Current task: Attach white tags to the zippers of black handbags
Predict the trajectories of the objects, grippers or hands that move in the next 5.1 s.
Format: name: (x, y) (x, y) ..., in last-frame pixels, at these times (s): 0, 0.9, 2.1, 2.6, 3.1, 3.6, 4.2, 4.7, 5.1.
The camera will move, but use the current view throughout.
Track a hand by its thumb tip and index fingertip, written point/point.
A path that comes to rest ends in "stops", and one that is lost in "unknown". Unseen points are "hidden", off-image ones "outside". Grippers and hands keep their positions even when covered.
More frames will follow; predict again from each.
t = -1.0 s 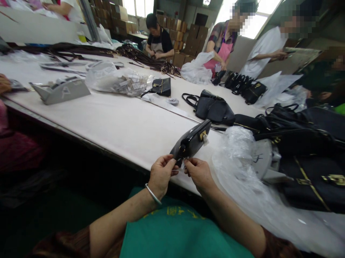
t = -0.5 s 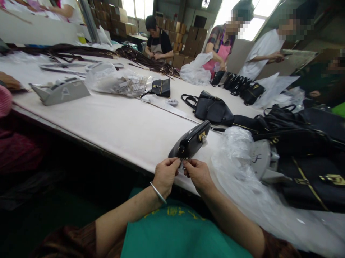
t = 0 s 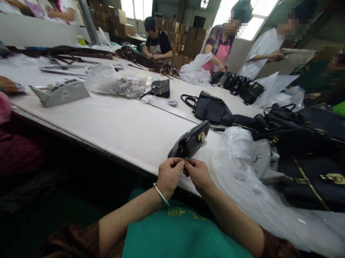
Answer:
small white tag: (184, 164) (181, 165) (181, 162) (180, 163) (181, 166) (177, 162) (177, 162) (178, 161) hidden
left hand: (185, 162)/(185, 162) (184, 167)/(180, 162) (183, 163)/(180, 165) (181, 164)/(180, 167) (178, 165)/(178, 170) (173, 164)/(173, 166) (179, 161)/(178, 164) (182, 168)/(183, 166) (182, 170)/(183, 159)
right hand: (182, 161)/(181, 166) (183, 159)/(183, 165) (187, 162)/(185, 163) (181, 161)/(181, 165) (179, 161)/(181, 164) (190, 165)/(188, 166) (185, 161)/(183, 161) stops

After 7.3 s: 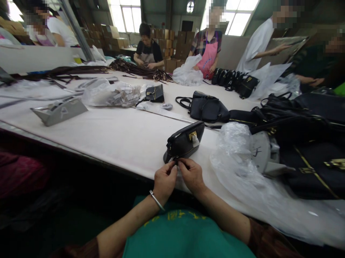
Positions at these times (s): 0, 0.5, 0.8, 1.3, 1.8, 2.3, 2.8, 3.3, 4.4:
small white tag: hidden hidden hidden hidden hidden (247, 157) (198, 167) (178, 165) (177, 164)
left hand: (177, 166)/(177, 161) (179, 164)/(176, 163) (185, 160)/(182, 163) (181, 160)/(179, 161) (183, 161)/(179, 161) (184, 161)/(179, 162) (185, 163)/(181, 166) (181, 164)/(180, 169) (178, 159)/(176, 165)
right hand: (180, 162)/(176, 161) (180, 162)/(177, 163) (181, 165)/(181, 166) (247, 160)/(242, 160) (241, 167)/(237, 166) (247, 160)/(242, 161) (197, 166)/(197, 167) (180, 162)/(181, 165) (178, 160)/(179, 161)

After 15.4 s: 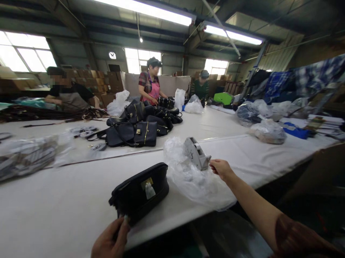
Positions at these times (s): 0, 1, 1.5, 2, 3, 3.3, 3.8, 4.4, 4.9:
small white tag: (126, 219) (123, 227) (122, 225) (123, 226) (125, 226) (126, 225) (122, 227) stops
left hand: (130, 222)/(129, 220) (123, 230)/(127, 231) (121, 231)/(126, 234) (120, 234)/(125, 225) (123, 228)/(126, 233) (123, 230)/(128, 231) (123, 228)/(125, 235) stops
right hand: (209, 162)/(209, 164) (124, 227)/(124, 233) (124, 224)/(124, 228) (123, 224)/(124, 230) (128, 224)/(128, 225) (129, 225)/(131, 236) (123, 225)/(127, 231) (128, 216)/(127, 232) (120, 228)/(122, 230)

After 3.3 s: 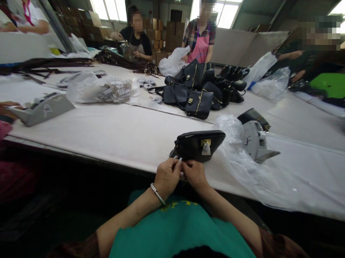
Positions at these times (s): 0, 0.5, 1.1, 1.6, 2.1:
right hand: (182, 162)/(181, 169) (181, 160)/(181, 165) (187, 156)/(181, 165) (180, 160)/(177, 162) (182, 158)/(182, 163)

